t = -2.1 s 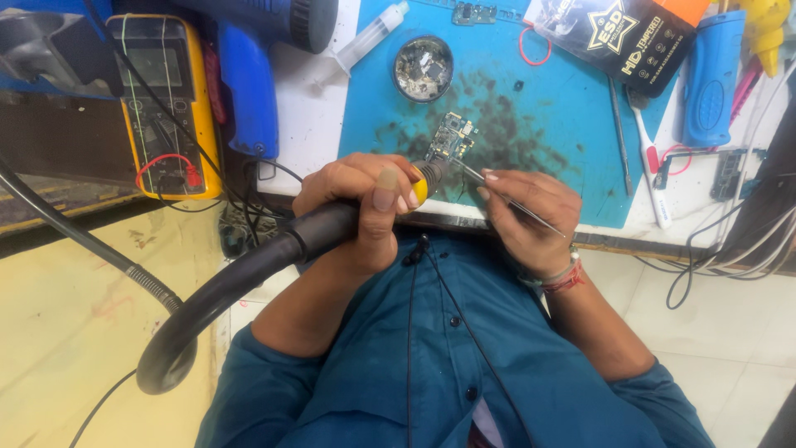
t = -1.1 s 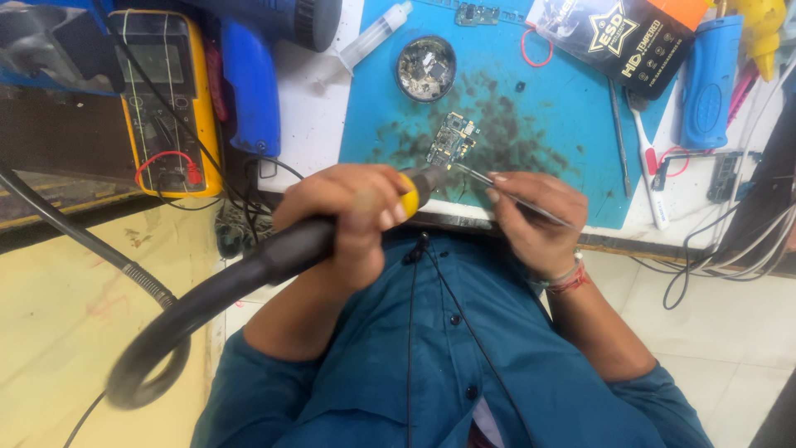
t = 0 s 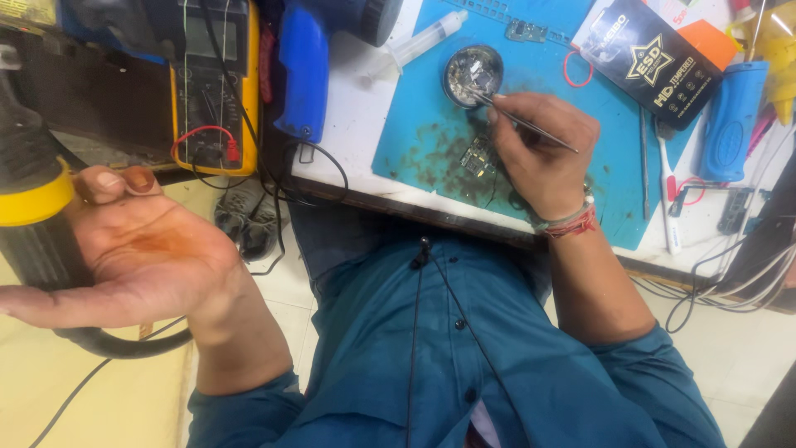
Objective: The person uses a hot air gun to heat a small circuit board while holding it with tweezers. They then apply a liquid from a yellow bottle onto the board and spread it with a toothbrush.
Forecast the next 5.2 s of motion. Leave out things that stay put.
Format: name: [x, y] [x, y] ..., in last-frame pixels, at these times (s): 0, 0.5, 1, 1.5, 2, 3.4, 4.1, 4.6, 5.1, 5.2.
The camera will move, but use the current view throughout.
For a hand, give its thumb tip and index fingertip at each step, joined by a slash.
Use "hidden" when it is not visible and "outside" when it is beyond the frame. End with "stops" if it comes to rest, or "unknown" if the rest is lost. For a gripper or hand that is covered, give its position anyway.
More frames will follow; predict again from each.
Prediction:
black hot air gun with yellow band: [32, 205] [40, 127] [105, 20] stops
metal tweezers: [527, 126] [568, 153] [557, 199] [552, 197] [552, 198] [547, 202] [550, 217] stops
small circuit board: [478, 159] [478, 159] [478, 159] [478, 159] [478, 159] [492, 147] [493, 155] stops
left hand: [3, 324]/[75, 167] [9, 217]/[71, 129] [72, 99]/[126, 71] [81, 88]/[121, 58] [88, 72]/[106, 39] [487, 187]/[490, 109] [492, 189]/[483, 124] [493, 188]/[480, 128] stops
right hand: [496, 109]/[500, 97] [537, 139]/[545, 129] [538, 188]/[547, 175] [530, 187]/[538, 175] [530, 186]/[538, 174] [535, 188]/[547, 178] [540, 201]/[549, 195] stops

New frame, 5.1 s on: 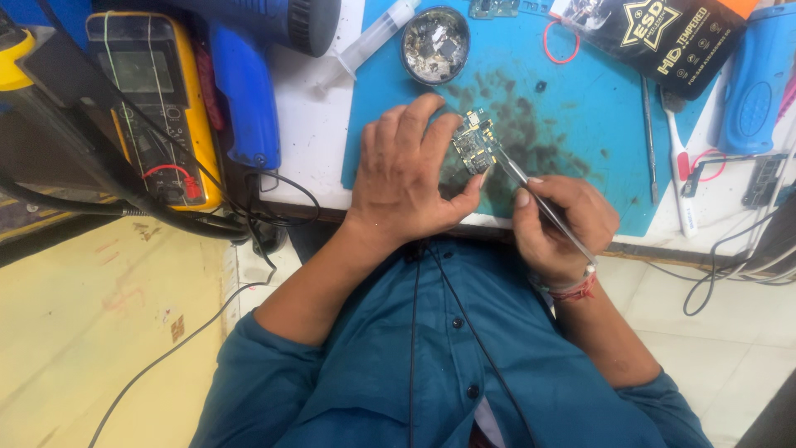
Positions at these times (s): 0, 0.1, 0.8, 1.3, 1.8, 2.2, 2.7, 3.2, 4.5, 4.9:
metal tweezers: [542, 204] [542, 204] [545, 203] [540, 207] [568, 186] [596, 105] stops
small circuit board: [475, 142] [475, 142] [475, 142] [474, 141] [477, 142] [478, 146] [481, 153] [482, 155] [487, 152] [474, 199]
white and red toothbrush: [682, 165] [682, 165] [682, 165] [682, 165] [682, 165] [682, 165] [694, 162] [693, 172] hidden [693, 202]
yellow squeeze bottle: outside outside outside outside outside outside outside outside outside [568, 170]
left hand: [476, 179]/[454, 119] [476, 180]/[454, 120] [476, 179]/[454, 119] [476, 179]/[453, 119] [475, 177]/[454, 117] [476, 177]/[456, 119] [476, 181]/[458, 125] [478, 184]/[461, 126] [477, 174]/[473, 115] [491, 205]/[488, 126]
right hand: [524, 189]/[536, 182] [524, 189]/[536, 182] [522, 187]/[535, 182] [520, 187]/[531, 180] [548, 172]/[561, 158] [615, 157]/[645, 139] [683, 162]/[682, 154] [689, 173]/[689, 176] outside [633, 172]/[658, 172]

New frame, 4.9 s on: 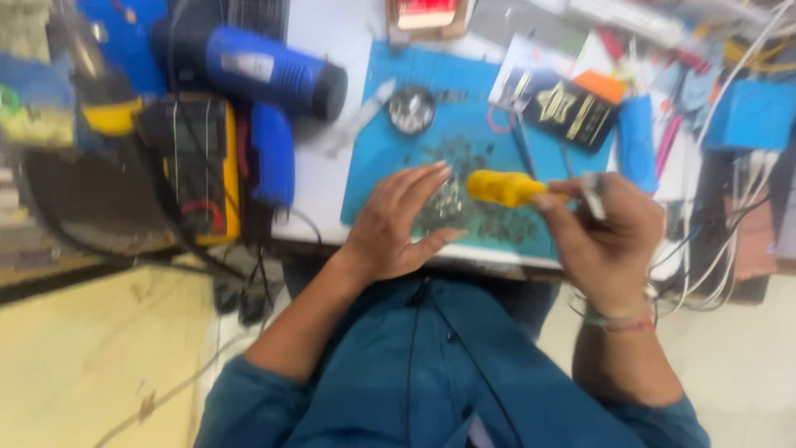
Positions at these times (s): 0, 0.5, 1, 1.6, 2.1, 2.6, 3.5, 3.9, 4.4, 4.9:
small circuit board: [449, 202] [449, 202] [449, 202] [449, 202] [449, 202] [449, 202] [449, 202] [441, 192] stops
white and red toothbrush: [592, 199] [510, 223] [518, 271] [510, 268] [505, 264] [507, 246] [494, 234] [487, 228] [482, 227] [489, 240]
yellow squeeze bottle: [507, 189] [402, 216] [396, 180] [387, 177] [375, 176] [318, 183] [305, 184] stops
left hand: [459, 225]/[448, 165] [405, 229]/[404, 191] [388, 184]/[399, 163] [398, 178]/[391, 169] [378, 179]/[376, 170] [337, 187]/[319, 160] [388, 260]/[360, 241] [443, 225]/[429, 169] stops
right hand: [553, 189]/[569, 187] [500, 222]/[484, 200] [499, 250]/[472, 239] [489, 249]/[461, 238] [483, 250]/[456, 237] [505, 230]/[472, 215] [484, 237]/[476, 211] [482, 237]/[469, 209] [484, 242]/[465, 211] [485, 246]/[464, 211]

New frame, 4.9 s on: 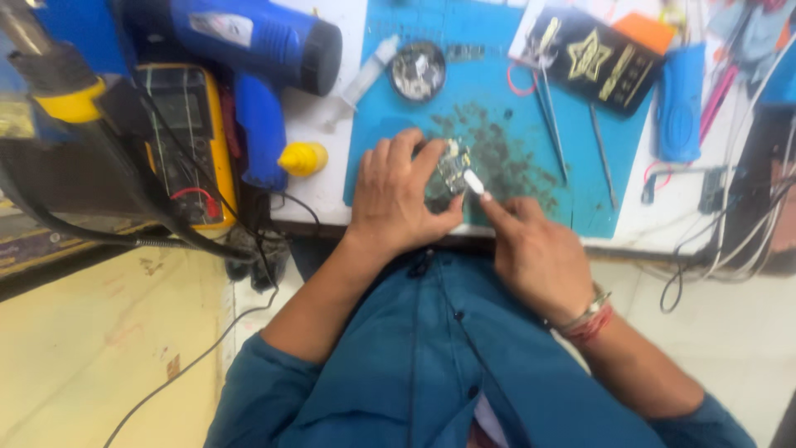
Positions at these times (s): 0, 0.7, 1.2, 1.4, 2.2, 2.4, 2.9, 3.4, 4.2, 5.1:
white and red toothbrush: [505, 221] [489, 200] [489, 204] [498, 217] [544, 168] [545, 158] [529, 156] [530, 146] [550, 144] [535, 152]
right hand: [497, 224]/[476, 185] [501, 228]/[479, 189] [498, 219]/[477, 184] [496, 221]/[476, 181] [494, 180]/[503, 173] [487, 176]/[500, 169] [478, 168]/[490, 159] [488, 163]/[501, 155] [494, 162]/[507, 153] [479, 169]/[493, 158]

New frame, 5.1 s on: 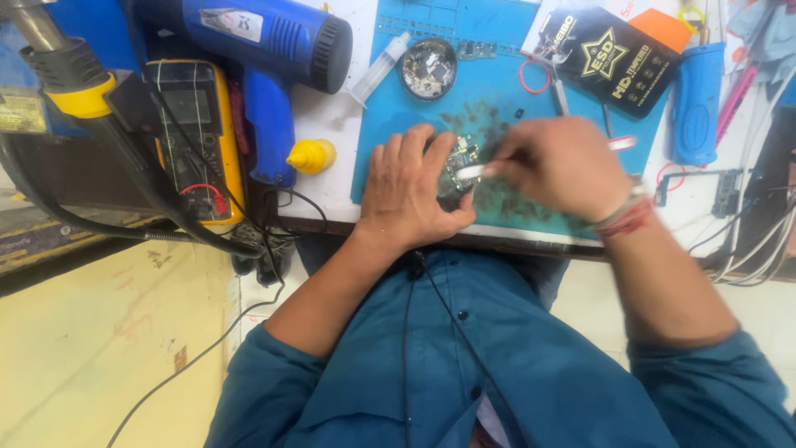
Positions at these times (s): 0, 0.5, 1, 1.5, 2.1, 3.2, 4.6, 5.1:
white and red toothbrush: [547, 157] [559, 152] [529, 160] [568, 148] [562, 155] [532, 162] [577, 182] [536, 188]
right hand: [490, 172]/[505, 162] [488, 173]/[507, 163] [490, 171]/[505, 161] [499, 164]/[516, 153] [483, 172]/[503, 162] [488, 171]/[505, 161] [536, 167]/[555, 172] [484, 174]/[514, 182]

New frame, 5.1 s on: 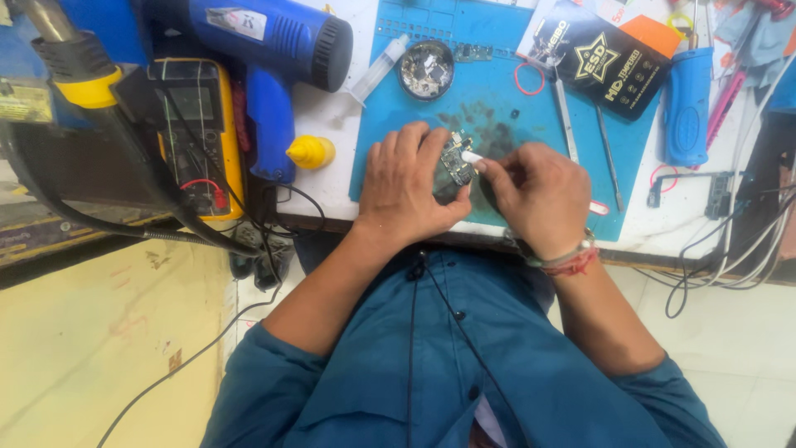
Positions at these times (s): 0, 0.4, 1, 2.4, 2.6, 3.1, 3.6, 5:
small circuit board: [459, 158] [460, 157] [458, 160] [462, 160] [460, 157] [459, 154] [461, 175] [458, 165]
white and red toothbrush: [534, 183] [532, 186] [527, 190] [544, 205] [538, 195] [530, 181] [545, 221] [599, 186]
left hand: [463, 191]/[444, 132] [463, 193]/[445, 132] [465, 194]/[447, 134] [465, 188]/[446, 127] [465, 192]/[447, 130] [466, 191]/[447, 131] [466, 200]/[448, 142] [346, 164]/[307, 132]
right hand: [483, 169]/[512, 177] [475, 172]/[506, 182] [476, 172]/[507, 183] [484, 171]/[514, 182] [482, 174]/[511, 183] [484, 169]/[513, 181] [483, 181]/[513, 192] [574, 162]/[581, 161]

